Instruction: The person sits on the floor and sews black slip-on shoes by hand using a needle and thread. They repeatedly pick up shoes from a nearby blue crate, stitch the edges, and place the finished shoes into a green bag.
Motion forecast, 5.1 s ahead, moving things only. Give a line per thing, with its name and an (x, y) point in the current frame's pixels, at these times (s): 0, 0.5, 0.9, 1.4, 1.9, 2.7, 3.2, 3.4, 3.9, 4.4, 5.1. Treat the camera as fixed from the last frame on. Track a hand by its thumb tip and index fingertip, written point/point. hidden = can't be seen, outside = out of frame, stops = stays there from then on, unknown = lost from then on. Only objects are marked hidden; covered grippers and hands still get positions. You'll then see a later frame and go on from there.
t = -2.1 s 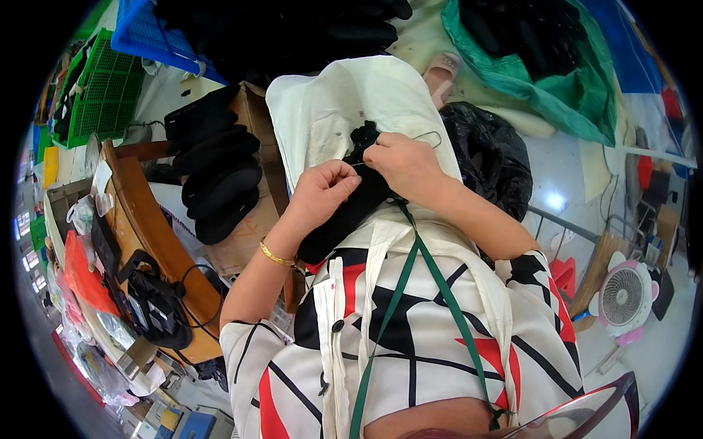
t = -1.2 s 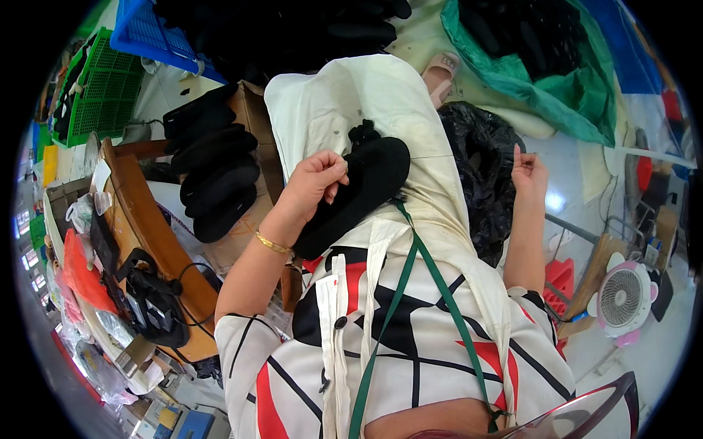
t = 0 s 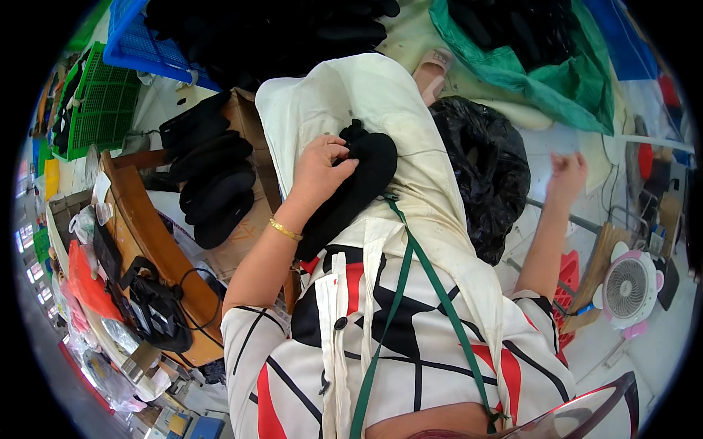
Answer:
black slip-on shoe: (349, 194) (350, 194) (350, 197) (346, 203) (356, 192) (363, 185) (366, 186) (355, 190) stops
needle with black thread: (566, 159) (386, 181) (364, 162) (343, 166) (536, 121) (579, 110) (627, 112) (434, 123) (393, 165) (395, 166) (378, 151)
small thread snips: (384, 198) (384, 198) (384, 198) (384, 198) (384, 198) (384, 198) (384, 198) (384, 198) (392, 203) (398, 176) (375, 160)
left hand: (352, 162)/(348, 156) (363, 174)/(358, 182) (348, 175)/(346, 182) (350, 169)/(352, 170) (352, 173)/(350, 173) (360, 167)/(354, 171) (366, 157)/(360, 159) (356, 153)/(349, 154) (355, 149)/(356, 155) stops
right hand: (569, 154)/(571, 152) (391, 188)/(400, 183) (378, 166)/(375, 162) (352, 163)/(349, 160) (548, 112)/(544, 117) (594, 106)/(591, 100) (639, 113)/(636, 117) (437, 134)/(435, 125) (381, 197)/(403, 184) (404, 190)/(409, 180) (376, 169)/(392, 164)

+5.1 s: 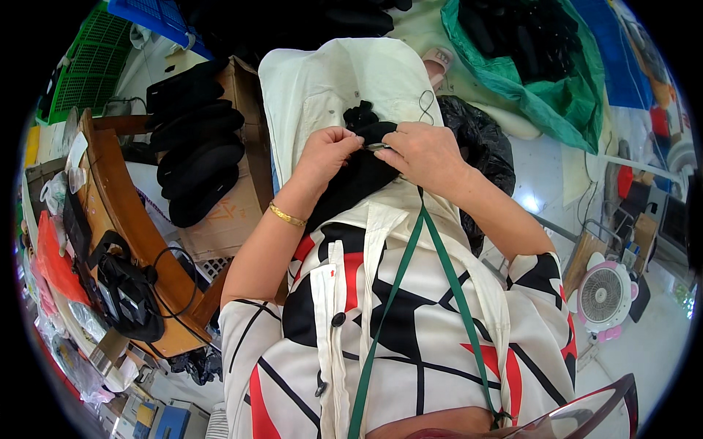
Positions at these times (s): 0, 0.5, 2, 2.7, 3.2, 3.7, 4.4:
black slip-on shoe: (353, 178) (351, 177) (360, 156) (368, 129) hidden hidden hidden
needle with black thread: (387, 136) (394, 148) (412, 133) (422, 131) (501, 92) (452, 116) (410, 139)
small thread snips: (379, 146) (372, 176) hidden hidden (374, 182) stops
left hand: (362, 138)/(361, 144) (354, 129)/(356, 134) (366, 174)/(364, 161) (362, 159)/(362, 146) (332, 137)/(334, 125) (364, 120)/(360, 117) (365, 155)/(356, 145)
right hand: (384, 155)/(400, 152) (379, 187)/(387, 171) (406, 149)/(412, 143) (413, 147)/(403, 142) (512, 89)/(499, 84) (457, 118)/(449, 115) (408, 142)/(402, 134)

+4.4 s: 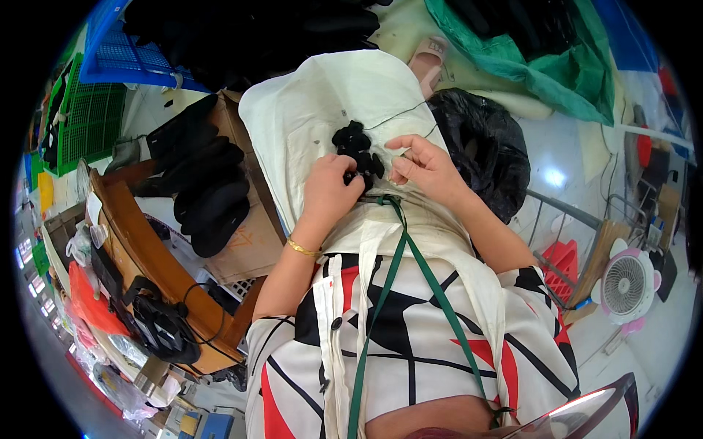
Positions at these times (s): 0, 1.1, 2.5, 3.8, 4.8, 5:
needle with black thread: (398, 156) (366, 170) (365, 194) (363, 225) (372, 230) (375, 225)
small black bow: (356, 176) (351, 198) (347, 209) (357, 234) (366, 239) (369, 236)
left hand: (359, 175)/(349, 166) (356, 209)/(343, 191) (348, 217)/(346, 203) (352, 236)/(355, 225) (363, 245)/(362, 233) (365, 244)/(365, 232)
right hand: (396, 159)/(389, 151) (360, 188)/(358, 188) (366, 206)/(366, 199) (387, 222)/(370, 222) (380, 232)/(378, 229) (386, 228)/(381, 227)

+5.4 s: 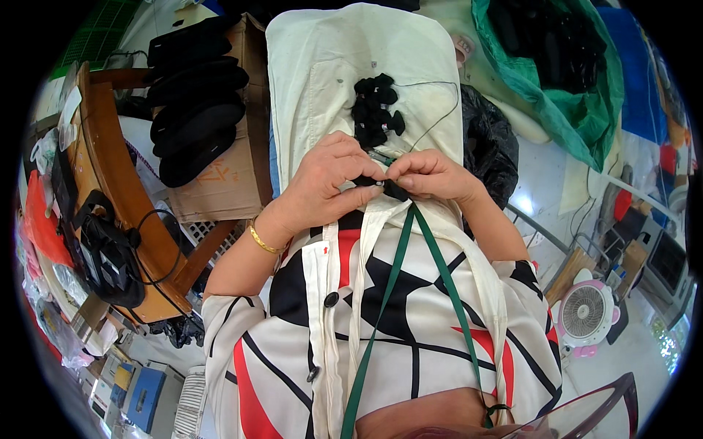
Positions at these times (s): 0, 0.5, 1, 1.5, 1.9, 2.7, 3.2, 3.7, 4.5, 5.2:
needle with black thread: (386, 177) (384, 164) (364, 158) (575, 123) (543, 126) (381, 118) (405, 110) (400, 94) (334, 100) (331, 105)
small black bow: (380, 184) (379, 174) (354, 157) (337, 145) (334, 138) hidden hidden (386, 95) hidden hidden
black slip-on shoe: (198, 160) (198, 160) (198, 160) (198, 160) (198, 160) (193, 147) (292, 123) (312, 114) (308, 116) (309, 121)
left hand: (371, 191)/(378, 177) (374, 184)/(376, 169) (364, 164)/(364, 152) (344, 146)/(342, 140) (346, 143)/(342, 136) (214, 128)/(202, 113) (317, 143)/(282, 129) (323, 121)/(316, 106) (312, 98)/(309, 103) (317, 104)/(309, 107)
right hand: (401, 182)/(388, 181) (388, 166)/(375, 158) (363, 168)/(375, 163) (587, 119)/(588, 132) (553, 123)/(557, 123) (377, 124)/(381, 126) (399, 114)/(399, 118) (393, 100)/(398, 108) (346, 110)/(344, 109) (348, 113)/(345, 112)

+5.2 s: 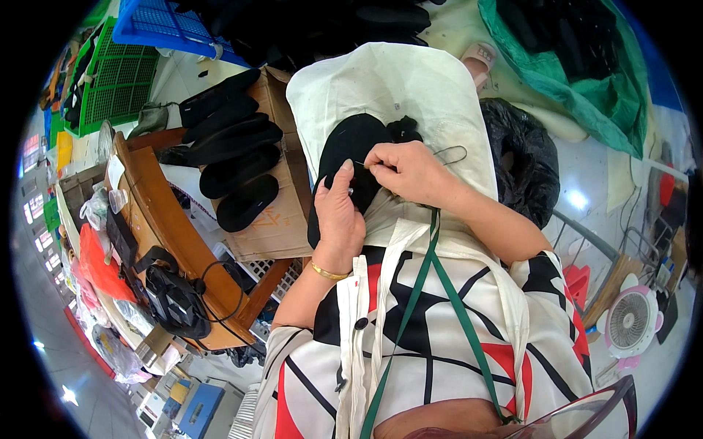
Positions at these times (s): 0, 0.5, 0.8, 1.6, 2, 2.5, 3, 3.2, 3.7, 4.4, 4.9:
needle with black thread: (360, 164) (364, 166) (362, 166) (362, 166) (364, 160) (400, 140) (601, 143) (603, 157) (599, 162) (503, 128) (411, 171)
black slip-on shoe: (346, 173) (347, 175) (346, 176) (342, 174) (337, 187) (326, 146) (399, 147) (403, 149) (405, 151) (402, 147) (399, 143)
left hand: (348, 163)/(343, 164) (348, 167)/(347, 171) (347, 166)/(348, 171) (349, 168)/(351, 172) (377, 177)/(376, 170) (375, 157)/(357, 159) (406, 175)/(396, 160) (407, 174)/(399, 157) (402, 175)/(402, 166) (394, 168)/(397, 167) (389, 165)/(398, 170)
right hand: (377, 169)/(375, 167) (375, 171)/(375, 169) (372, 169)/(370, 165) (365, 166)/(368, 159) (374, 167)/(373, 157) (401, 137)/(400, 141) (612, 142)/(608, 143) (615, 158)/(610, 158) (607, 159)/(604, 160) (505, 134)/(499, 127) (426, 178)/(420, 172)

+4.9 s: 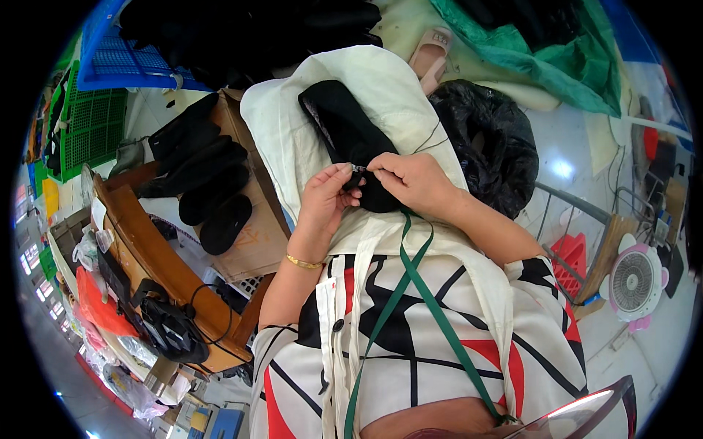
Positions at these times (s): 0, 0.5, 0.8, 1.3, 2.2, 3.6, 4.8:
needle with black thread: (366, 169) (366, 169) (372, 171) (381, 172) (384, 171) (346, 189) (417, 140)
small black bow: (357, 170) (358, 172) (366, 174) (374, 175) (376, 174) hidden hidden
black slip-on shoe: (351, 143) (352, 143) (352, 143) (352, 142) (351, 140) (339, 157) (339, 159)
left hand: (346, 166)/(355, 170) (347, 167)/(355, 168) (358, 173)/(358, 167) (373, 176)/(373, 171) (376, 178)/(376, 177) (349, 196)/(347, 191) (341, 212)/(343, 203)
right hand: (382, 173)/(375, 168) (383, 173)/(376, 167) (386, 175)/(381, 172) (386, 173)/(388, 178) (388, 178)/(383, 165) (352, 188)/(358, 185) (429, 140)/(420, 136)

